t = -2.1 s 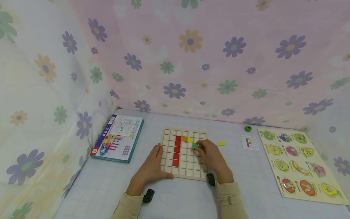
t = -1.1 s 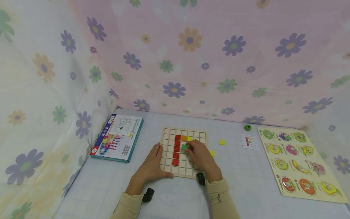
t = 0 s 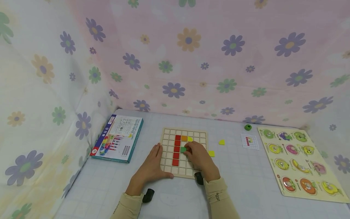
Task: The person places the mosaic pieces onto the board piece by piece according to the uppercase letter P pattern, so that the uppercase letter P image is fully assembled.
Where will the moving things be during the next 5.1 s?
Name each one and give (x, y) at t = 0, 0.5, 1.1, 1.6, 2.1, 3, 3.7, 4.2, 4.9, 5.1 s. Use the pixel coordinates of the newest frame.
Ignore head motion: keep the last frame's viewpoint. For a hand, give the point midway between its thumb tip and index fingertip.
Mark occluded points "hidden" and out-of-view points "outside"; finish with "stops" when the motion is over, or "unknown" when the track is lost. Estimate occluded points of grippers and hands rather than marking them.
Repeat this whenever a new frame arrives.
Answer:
yellow triangular mosaic tile: (223, 142) (223, 142) (223, 142) (223, 142) (221, 145) (223, 146) (221, 147) stops
right hand: (187, 151) (187, 151) (187, 151) (192, 146) (219, 143) (224, 145) (224, 149) (222, 148) stops

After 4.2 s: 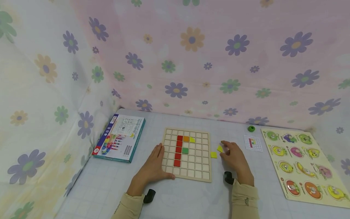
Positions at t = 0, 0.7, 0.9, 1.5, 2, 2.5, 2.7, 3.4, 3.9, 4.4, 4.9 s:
yellow triangular mosaic tile: (220, 149) (221, 149) (221, 149) (221, 149) (221, 150) (216, 148) (214, 148) (205, 148) (196, 149) (192, 150) (191, 151)
right hand: (224, 150) (224, 151) (223, 151) (223, 150) (222, 150) (218, 149) (215, 149) (206, 149) (198, 151) (194, 152) (192, 152)

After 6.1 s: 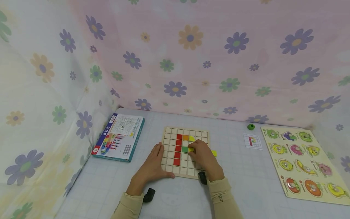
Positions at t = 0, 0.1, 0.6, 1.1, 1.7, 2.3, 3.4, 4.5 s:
yellow square mosaic tile: (214, 153) (214, 153) (214, 153) (214, 153) (214, 153) (214, 153) (214, 150) (209, 146)
right hand: (192, 151) (192, 151) (192, 151) (197, 149) (220, 152) (219, 154) (220, 153) (215, 147)

